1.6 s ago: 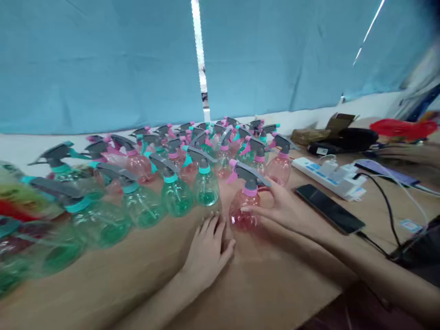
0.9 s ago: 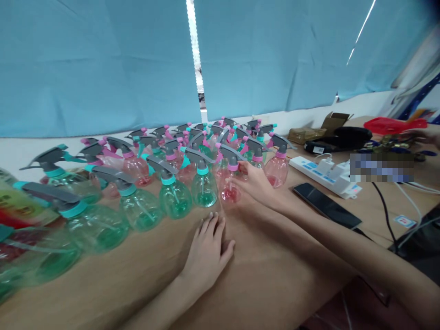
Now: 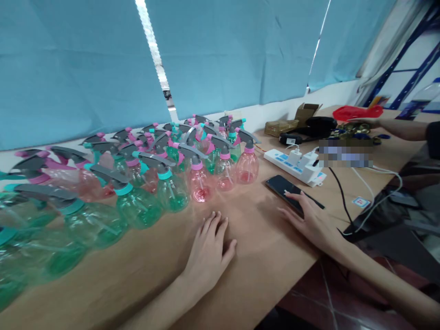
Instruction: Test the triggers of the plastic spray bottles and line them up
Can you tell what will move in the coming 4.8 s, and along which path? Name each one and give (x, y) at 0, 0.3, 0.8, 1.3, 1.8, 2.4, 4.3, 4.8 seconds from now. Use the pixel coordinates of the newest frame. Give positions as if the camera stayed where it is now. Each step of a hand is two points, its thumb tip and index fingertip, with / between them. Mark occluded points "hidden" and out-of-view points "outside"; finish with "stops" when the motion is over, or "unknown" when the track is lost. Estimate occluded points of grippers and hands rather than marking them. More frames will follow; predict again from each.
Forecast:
pink spray bottle: (224, 171) (224, 171) (224, 171) (224, 171) (226, 173) (242, 191) (197, 235) (197, 228)
left hand: (231, 239)/(228, 221) (232, 239)/(229, 220) (233, 240)/(231, 222) (235, 235)/(232, 215) (235, 236)/(232, 216) (230, 228)/(225, 212) (204, 264)/(194, 228) (202, 263)/(194, 229)
right hand: (283, 210)/(285, 196) (279, 210)/(281, 197) (268, 208)/(268, 198) (228, 170)/(232, 156) (219, 162)/(227, 153) (236, 183)/(244, 174) (177, 211)/(173, 212) (179, 208)/(175, 208)

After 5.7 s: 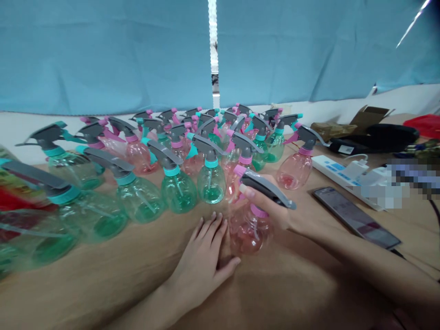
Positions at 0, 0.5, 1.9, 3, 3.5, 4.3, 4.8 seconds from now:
right hand: (240, 191)/(240, 201) (235, 192)/(225, 192) (234, 193)/(223, 192) (240, 191)/(243, 204) unknown

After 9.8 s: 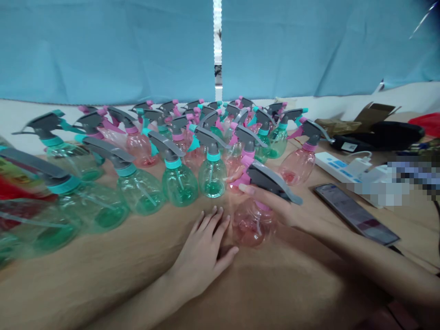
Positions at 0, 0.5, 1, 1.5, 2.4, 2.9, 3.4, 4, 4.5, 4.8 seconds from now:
pink spray bottle: (254, 218) (254, 217) (254, 218) (256, 218) (257, 218) (257, 219) (272, 197) (283, 182) (273, 166) (273, 164)
left hand: (235, 248)/(231, 218) (235, 248)/(230, 218) (235, 248)/(230, 218) (235, 247)/(230, 219) (235, 247)/(231, 218) (234, 247)/(230, 218) (234, 246)/(229, 217) (240, 239)/(238, 217) (263, 230)/(260, 210) (268, 225)/(265, 206)
right hand: (244, 191)/(239, 181) (243, 191)/(236, 186) (242, 191)/(235, 186) (241, 192)/(241, 188) (242, 192)/(240, 191) (242, 194)/(230, 177) unknown

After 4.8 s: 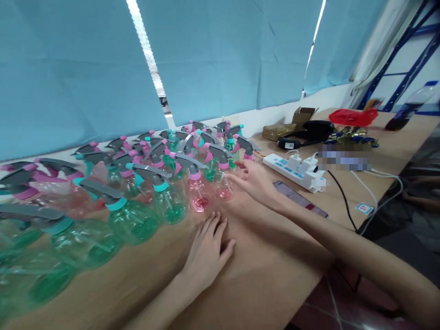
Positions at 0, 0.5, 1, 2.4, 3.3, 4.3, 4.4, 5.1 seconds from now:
pink spray bottle: (247, 160) (248, 172) (264, 181) (168, 292) (160, 268) stops
left hand: (231, 240)/(227, 221) (242, 228)/(239, 213) (244, 223)/(240, 206) (186, 310)/(168, 257) (168, 300)/(163, 260) (169, 299)/(165, 263) stops
right hand: (227, 174)/(233, 166) (243, 157)/(246, 155) (261, 166)/(261, 164) (110, 293)/(107, 268) (135, 242)/(153, 244) (139, 244)/(132, 232) (140, 244)/(133, 234) (140, 245)/(130, 223)

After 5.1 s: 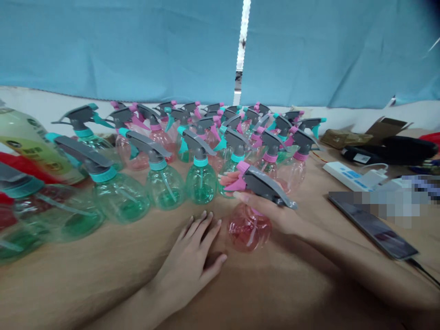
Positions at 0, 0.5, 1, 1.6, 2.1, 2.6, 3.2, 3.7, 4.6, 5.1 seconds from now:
right hand: (235, 196)/(224, 173) (235, 196)/(225, 172) (236, 196)/(226, 182) (236, 192)/(237, 194) (238, 192)/(236, 196) (237, 195)/(228, 181) (239, 195)/(228, 179) (239, 196)/(228, 181) (237, 194)/(242, 200) (239, 192)/(242, 200)

